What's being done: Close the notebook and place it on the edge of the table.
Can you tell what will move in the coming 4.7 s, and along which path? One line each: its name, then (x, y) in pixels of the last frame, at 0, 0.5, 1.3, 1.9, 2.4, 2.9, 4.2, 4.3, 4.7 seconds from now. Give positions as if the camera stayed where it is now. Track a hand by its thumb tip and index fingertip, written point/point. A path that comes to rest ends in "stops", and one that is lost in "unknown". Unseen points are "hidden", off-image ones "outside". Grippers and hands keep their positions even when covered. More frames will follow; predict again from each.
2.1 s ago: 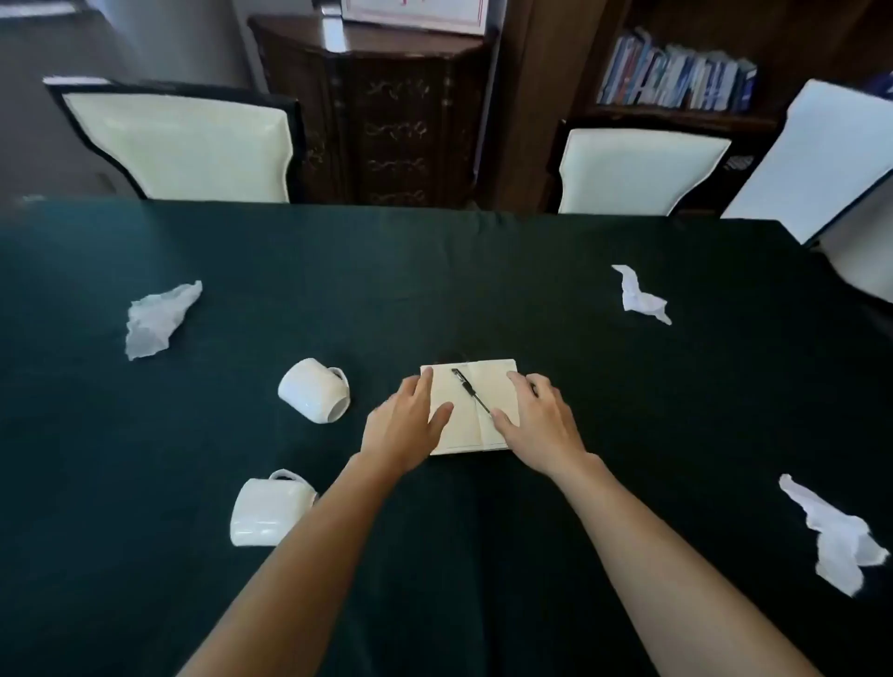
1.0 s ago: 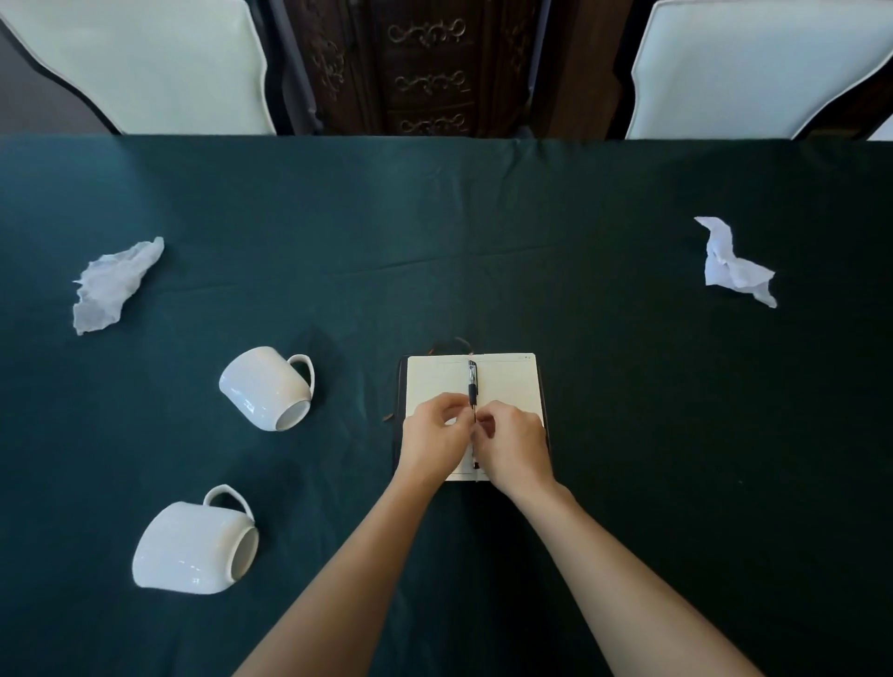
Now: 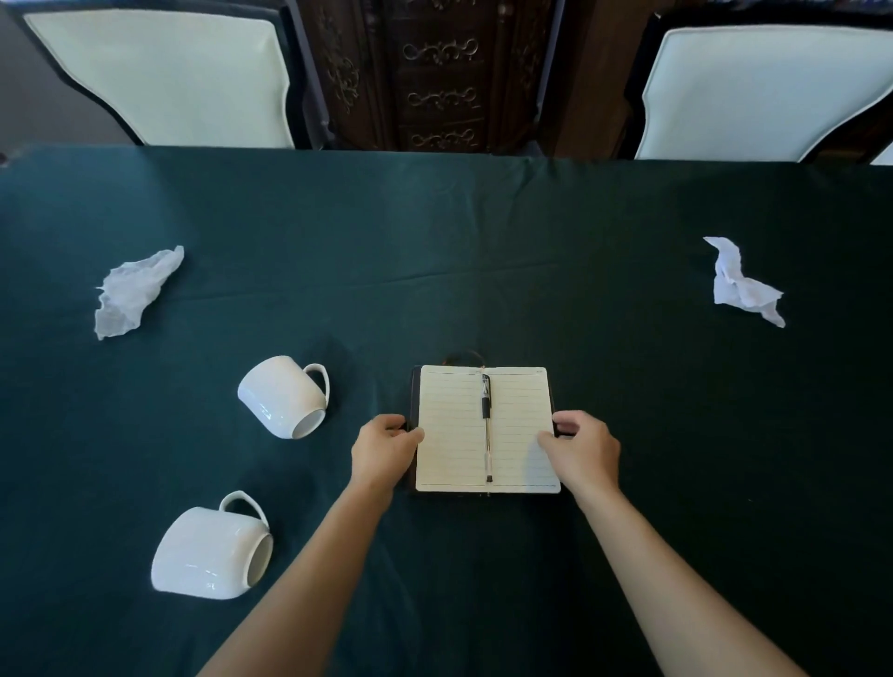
brown notebook: (486, 430) (508, 430) (516, 439) (530, 483) outside outside hidden hidden hidden
left hand: (420, 431)/(404, 419) (466, 403)/(473, 406) (507, 459)/(479, 437) (512, 523)/(515, 498) outside unknown
right hand: (545, 434)/(554, 416) (549, 417)/(553, 415) (540, 443)/(535, 433) (574, 511)/(572, 487) outside unknown

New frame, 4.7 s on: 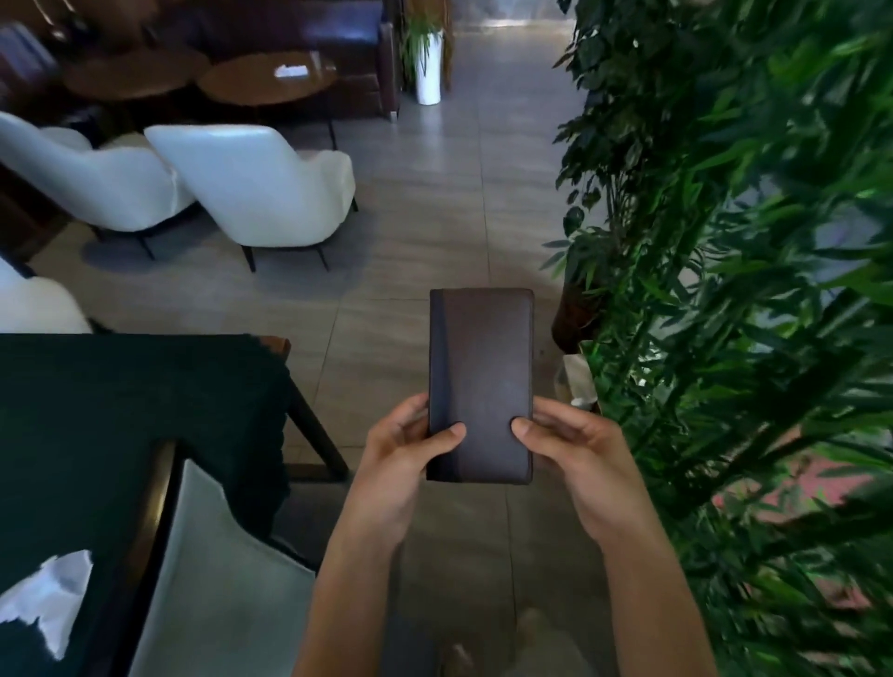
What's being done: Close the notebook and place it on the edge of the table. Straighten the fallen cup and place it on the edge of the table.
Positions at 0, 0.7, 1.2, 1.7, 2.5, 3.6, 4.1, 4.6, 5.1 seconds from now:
brown notebook: (480, 385) (409, 225) (254, 249) (147, 313) (163, 366) stops
left hand: (462, 433)/(458, 397) (411, 253)/(396, 242) (266, 266)/(250, 268) (156, 326)/(143, 328) (176, 370)/(161, 388) (178, 371)/(165, 394) (145, 380)/(141, 396) (141, 385)/(100, 418) (78, 407)/outside
right hand: (516, 428)/(514, 398) (445, 240)/(436, 221) (296, 251)/(284, 240) (186, 309)/(175, 299) (192, 350)/(189, 352) (193, 347)/(190, 344) (181, 328)/(177, 319) (158, 357)/(133, 340) (86, 381)/(30, 382)

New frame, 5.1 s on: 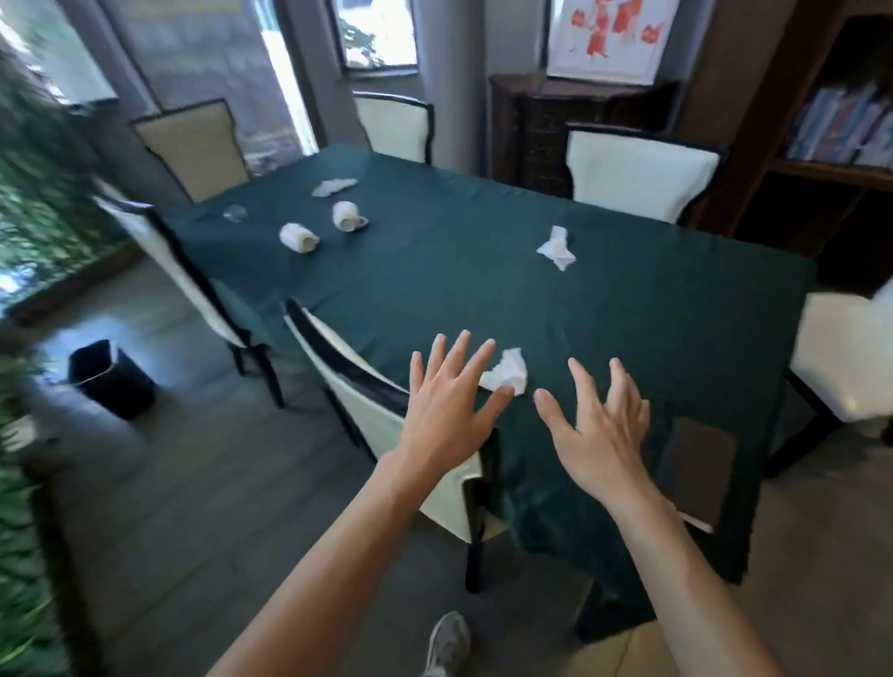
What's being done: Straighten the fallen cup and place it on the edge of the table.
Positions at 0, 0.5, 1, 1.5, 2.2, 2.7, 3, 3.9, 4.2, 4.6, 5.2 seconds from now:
left hand: (507, 384)/(488, 338) (251, 340)/(217, 305) (162, 296)/(141, 273) (195, 248)/(180, 236) (252, 223)/(262, 239) (279, 229)/(286, 231) (279, 234)/(286, 236) (293, 220)/(304, 222) (292, 222)/(303, 225) (283, 222)/(292, 222) (290, 215)/(295, 217)
right hand: (544, 391)/(574, 360) (290, 337)/(330, 296) (177, 277)/(217, 250) (209, 233)/(240, 219) (277, 218)/(297, 217) (303, 218)/(316, 227) (291, 222)/(309, 233) (285, 233)/(280, 236) (280, 236)/(276, 238) (296, 237)/(307, 242) (305, 229)/(308, 231)

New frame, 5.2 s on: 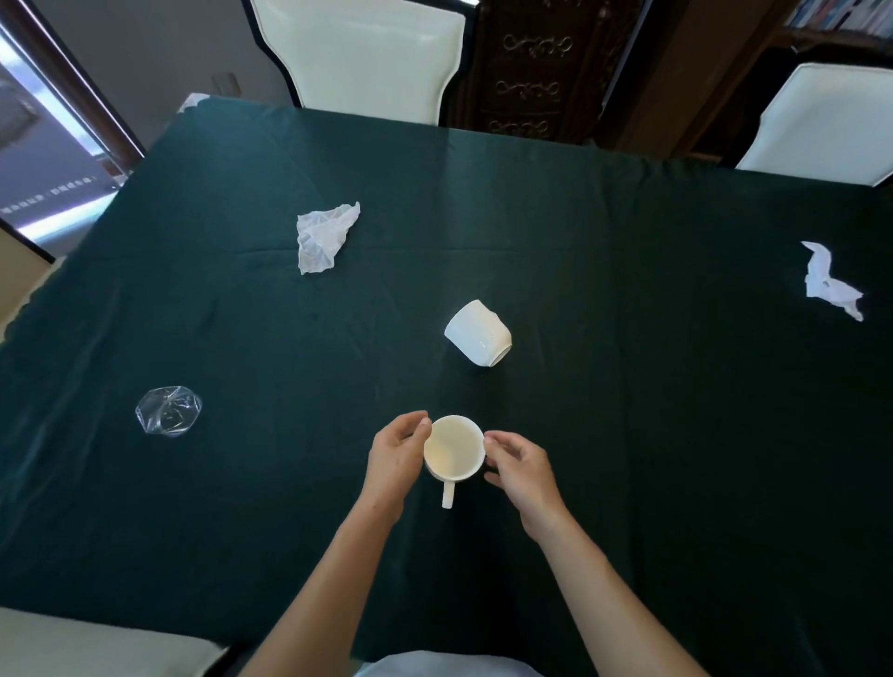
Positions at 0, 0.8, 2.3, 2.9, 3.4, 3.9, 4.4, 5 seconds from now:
white mug: (479, 334) (476, 331) (564, 381) (547, 452) (539, 461) stops
left hand: (426, 420)/(433, 416) (462, 329)/(465, 340) (557, 384)/(561, 352) (526, 489)/(530, 449) (516, 506)/(519, 459) (521, 495)/(510, 453) (438, 499)/(437, 491) (477, 486)/(487, 487)
right hand: (487, 440)/(482, 435) (475, 323)/(490, 309) (603, 360)/(571, 370) (568, 474)/(560, 444) (555, 482)/(551, 454) (554, 475)/(551, 452) (540, 513)/(535, 509) (531, 491)/(511, 491)

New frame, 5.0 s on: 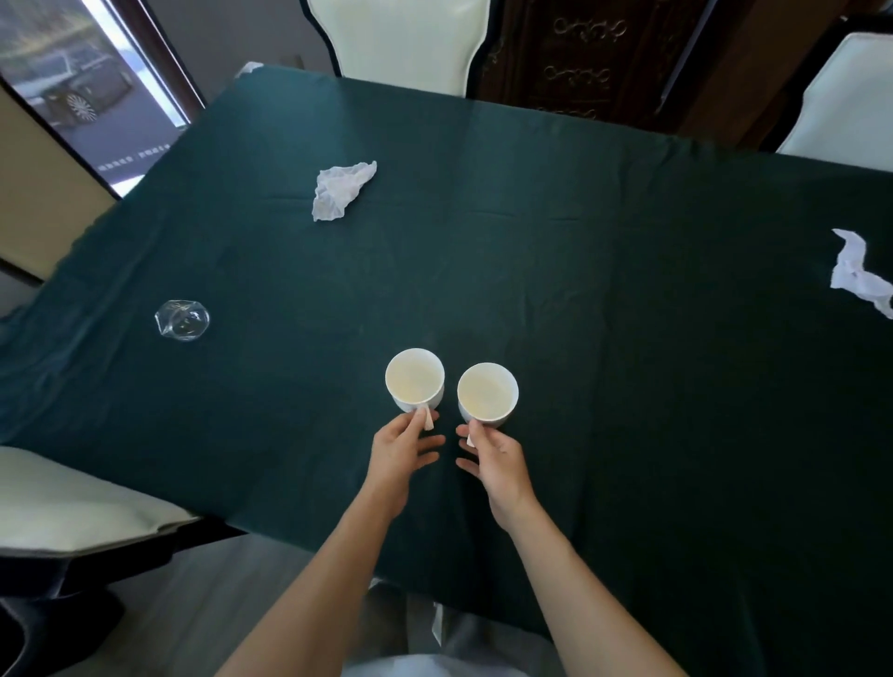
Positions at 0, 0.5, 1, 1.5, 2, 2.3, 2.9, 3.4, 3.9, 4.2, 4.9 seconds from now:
white mug: (414, 380) (401, 389) (110, 390) outside outside outside outside outside (3, 309) outside outside
white mug: (488, 394) (478, 390) (245, 371) outside outside outside outside (20, 297) (22, 306) (23, 311) (11, 313)
left hand: (425, 408)/(437, 414) (396, 392)/(407, 420) (112, 409)/(135, 456) outside outside outside outside outside outside outside outside
right hand: (475, 421)/(459, 421) (474, 410)/(455, 429) (243, 403)/(222, 432) outside outside outside outside (26, 332)/(0, 337) (24, 338)/(10, 340) (19, 340)/(12, 344) (8, 345)/(13, 351)

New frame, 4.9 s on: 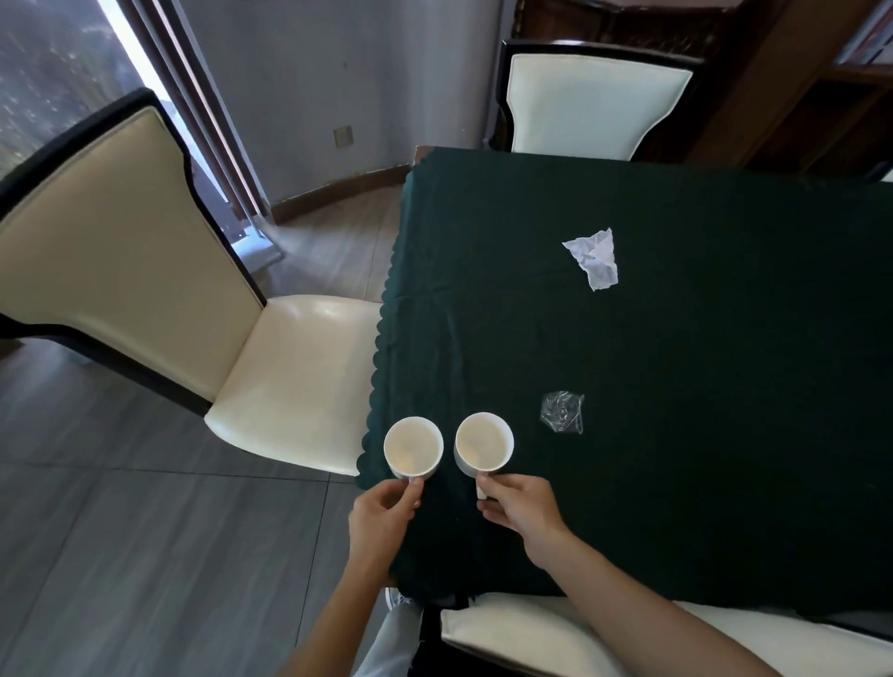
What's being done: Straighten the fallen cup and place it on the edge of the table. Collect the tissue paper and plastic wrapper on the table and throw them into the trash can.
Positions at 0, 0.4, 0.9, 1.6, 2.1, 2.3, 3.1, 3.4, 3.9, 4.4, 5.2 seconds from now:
clear plastic wrapper: (562, 412) (562, 412) (565, 406) (600, 316) (556, 274) (548, 276) (626, 263) (811, 299) outside outside outside
crumpled white tissue: (594, 258) (594, 258) (594, 258) (594, 258) (591, 258) (587, 265) (641, 290) (786, 323) outside outside outside
left hand: (422, 482)/(423, 490) (371, 394)/(373, 402) (573, 393)/(562, 387) (618, 318)/(608, 319) (558, 270)/(559, 273) (550, 271)/(550, 276) (638, 279)/(646, 278) (818, 333)/(850, 333) outside outside outside
right hand: (479, 480)/(478, 486) (558, 434)/(572, 422) (572, 412)/(579, 413) (628, 326)/(630, 322) (606, 256)/(610, 248) (609, 249)/(622, 255) (691, 278)/(674, 270) (862, 333)/(837, 319) outside outside outside

